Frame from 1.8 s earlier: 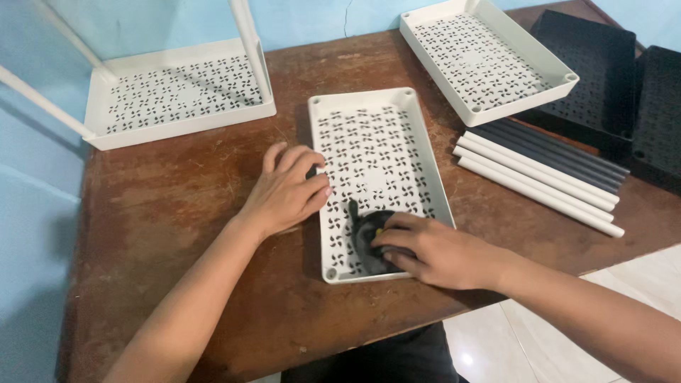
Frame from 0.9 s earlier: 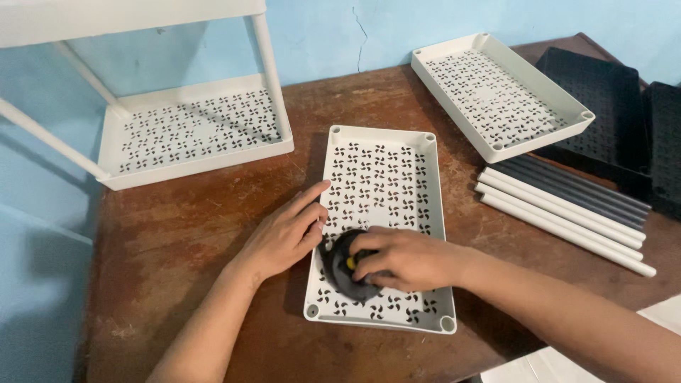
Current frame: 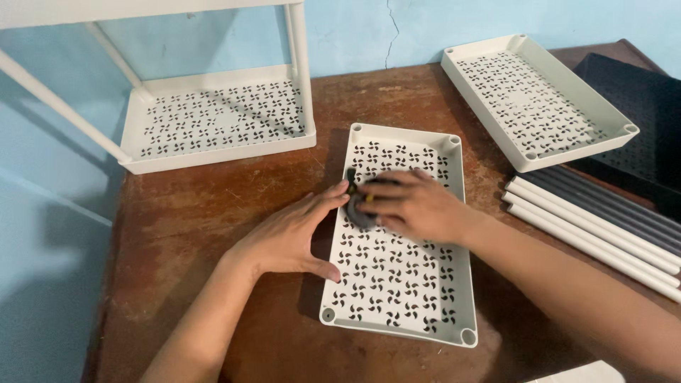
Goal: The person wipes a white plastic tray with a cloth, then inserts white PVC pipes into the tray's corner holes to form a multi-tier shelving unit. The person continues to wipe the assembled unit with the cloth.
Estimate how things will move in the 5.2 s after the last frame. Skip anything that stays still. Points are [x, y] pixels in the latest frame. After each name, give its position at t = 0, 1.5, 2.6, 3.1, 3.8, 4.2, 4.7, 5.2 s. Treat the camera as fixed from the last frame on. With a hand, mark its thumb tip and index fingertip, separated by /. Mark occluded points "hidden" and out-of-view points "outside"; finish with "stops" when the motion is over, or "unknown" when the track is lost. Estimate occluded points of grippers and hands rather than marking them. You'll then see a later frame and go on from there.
white perforated plastic tray: [399, 238] [393, 208] [396, 172] [397, 172] [400, 166] [400, 176] [408, 185] [397, 194]
gray and yellow cloth: [366, 204] [367, 251] [361, 217] [390, 174] [393, 190] [377, 239] [361, 239] [393, 203]
left hand: [339, 285]/[343, 193] [340, 277]/[336, 182] [353, 253]/[336, 225] [350, 242]/[331, 231] [345, 247]/[329, 237] [344, 246]/[347, 203] [338, 240]/[329, 239] [316, 223]/[311, 223]
right hand: [380, 222]/[363, 206] [385, 283]/[359, 261] [372, 245]/[344, 239] [396, 200]/[379, 173] [405, 210]/[378, 197] [393, 248]/[367, 244] [377, 256]/[349, 246] [385, 239]/[385, 201]

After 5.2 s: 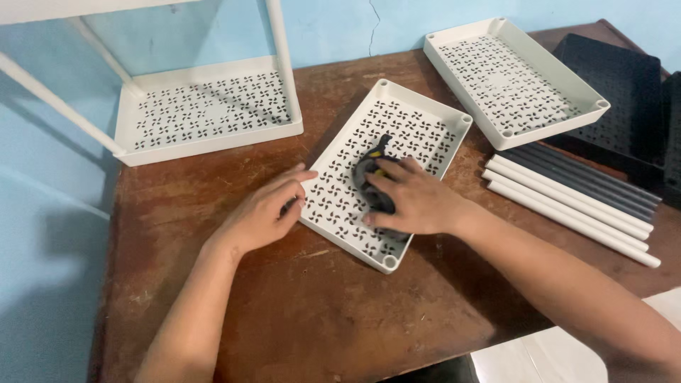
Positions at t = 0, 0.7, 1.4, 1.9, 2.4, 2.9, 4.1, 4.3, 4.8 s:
white perforated plastic tray: [381, 172] [364, 190] [341, 198] [337, 192] [332, 193] [330, 198] [325, 207] [338, 203] [336, 207]
gray and yellow cloth: [378, 183] [371, 157] [301, 239] [300, 231] [346, 216] [277, 229] [321, 175] [283, 186] [340, 167]
left hand: [303, 202]/[299, 203] [284, 225]/[282, 183] [264, 256]/[247, 205] [262, 284]/[239, 198] [260, 284]/[244, 201] [258, 285]/[244, 246] [231, 216]/[228, 198] [239, 193]/[235, 164] [235, 203]/[234, 168]
right hand: [371, 217]/[370, 181] [394, 180]/[371, 160] [344, 244]/[320, 261] [338, 236]/[306, 253] [379, 220]/[353, 235] [300, 258]/[277, 246] [331, 198]/[314, 173] [296, 210]/[274, 191] [367, 167]/[341, 161]

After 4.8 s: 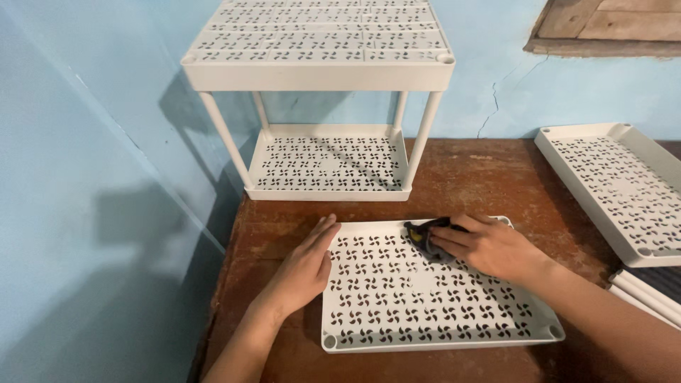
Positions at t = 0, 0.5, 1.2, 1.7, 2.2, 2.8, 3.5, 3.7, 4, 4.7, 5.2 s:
white perforated plastic tray: [426, 282] [422, 281] [421, 276] [422, 274] [427, 259] [426, 269] [419, 270] [417, 270] [415, 265] [404, 268] [401, 264]
gray and yellow cloth: [432, 239] [354, 240] [411, 244] [438, 255] [358, 268] [379, 261] [445, 305] [461, 302] [369, 320] [450, 269] [421, 302]
left hand: [328, 253]/[335, 220] [326, 248]/[335, 217] [325, 245]/[336, 222] [326, 244]/[340, 226] [324, 241]/[335, 218] [340, 351]/[326, 269] [342, 344]/[323, 278] [340, 342]/[320, 278] [331, 341]/[318, 275] [324, 331]/[312, 271] [381, 339]/[378, 315]
right hand: [461, 246]/[435, 235] [362, 247]/[343, 239] [419, 261]/[398, 244] [453, 276]/[437, 258] [361, 293]/[334, 281] [385, 291]/[362, 254] [452, 321]/[449, 312] [462, 321]/[460, 307] [371, 349]/[362, 316] [466, 268]/[466, 253] [444, 317]/[423, 301]

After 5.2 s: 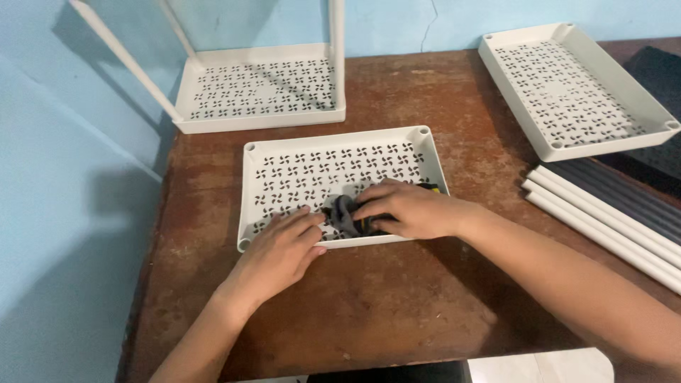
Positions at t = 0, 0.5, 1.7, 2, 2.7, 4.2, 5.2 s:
gray and yellow cloth: [356, 216] [490, 166] [483, 176] stops
white PVC pipe: [606, 245] [606, 245] [642, 253] [608, 240] [378, 159] [494, 149] [490, 154]
left hand: [320, 253]/[318, 233] [354, 240]/[343, 224] [582, 229]/[604, 227] [562, 212]/[563, 204] [364, 120]/[375, 135] [476, 187]/[488, 167] [467, 194]/[472, 179]
right hand: [378, 227]/[358, 215] [486, 178]/[485, 144] [663, 290]/[658, 267] [637, 280]/[628, 262] [408, 226]/[410, 233] [460, 213]/[454, 185] [453, 209]/[449, 199]

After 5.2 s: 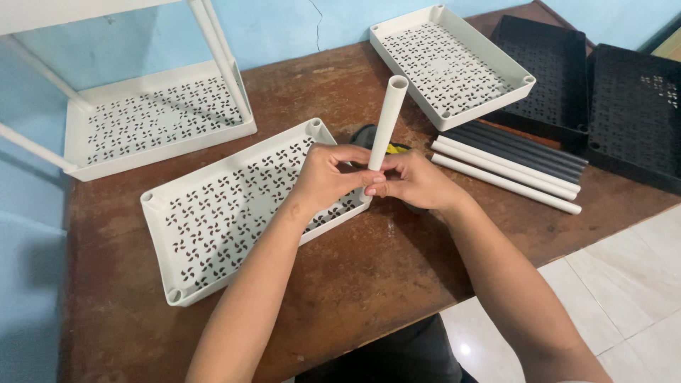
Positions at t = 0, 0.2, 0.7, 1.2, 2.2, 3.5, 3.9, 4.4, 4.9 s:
white perforated plastic tray: [255, 207] [255, 207] [256, 203] [257, 197] [261, 189] stops
white PVC pipe: [383, 136] [380, 132] [375, 137] [369, 140] [377, 139] [371, 145] [374, 153] [380, 141] [375, 138]
left hand: [376, 177]/[378, 162] [378, 177]/[379, 161] [336, 222]/[341, 214] [330, 226]/[336, 217] [329, 190]/[334, 175] [400, 111]/[380, 145] [418, 119]/[405, 136] [417, 111]/[391, 144] [351, 185]/[354, 150]
right hand: [369, 194]/[365, 185] [376, 185]/[370, 163] [360, 141]/[360, 151] [358, 149]/[381, 165] [344, 177]/[354, 187] [342, 194]/[341, 184] [340, 193]/[346, 189] [350, 193]/[369, 191] [349, 175]/[354, 179]

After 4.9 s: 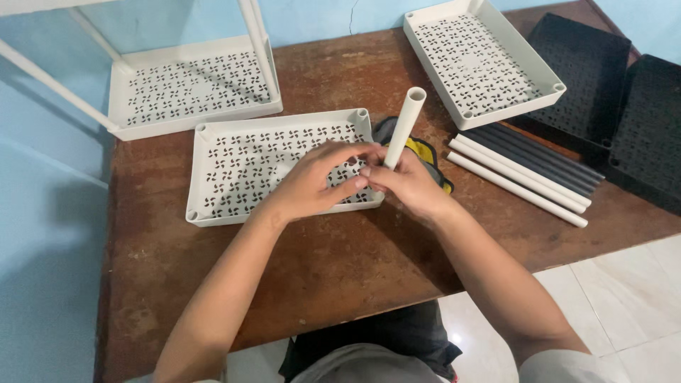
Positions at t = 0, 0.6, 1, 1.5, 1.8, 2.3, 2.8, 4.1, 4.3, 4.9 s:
white PVC pipe: [397, 143] [394, 151] [402, 147] [405, 138] [407, 132] [388, 126] stops
white PVC pipe: [517, 189] [517, 189] [517, 189] [517, 189] [517, 189] [517, 189] [531, 207] [338, 204] [301, 199] [175, 138]
left hand: [368, 183]/[375, 149] [352, 195]/[356, 165] [410, 148]/[420, 102] [406, 152]/[416, 117] [370, 168]/[375, 145] [442, 213]/[451, 210] [495, 202]/[504, 197] [290, 181]/[297, 192] [235, 207]/[249, 202] [187, 233]/[194, 226]
right hand: [367, 171]/[371, 176] [360, 181]/[380, 194] [365, 172]/[366, 159] [368, 170]/[365, 167] [372, 158]/[374, 164] [448, 196]/[448, 172] [531, 215]/[529, 198] [424, 221]/[412, 217] [374, 175]/[373, 173] [171, 128]/[163, 127]

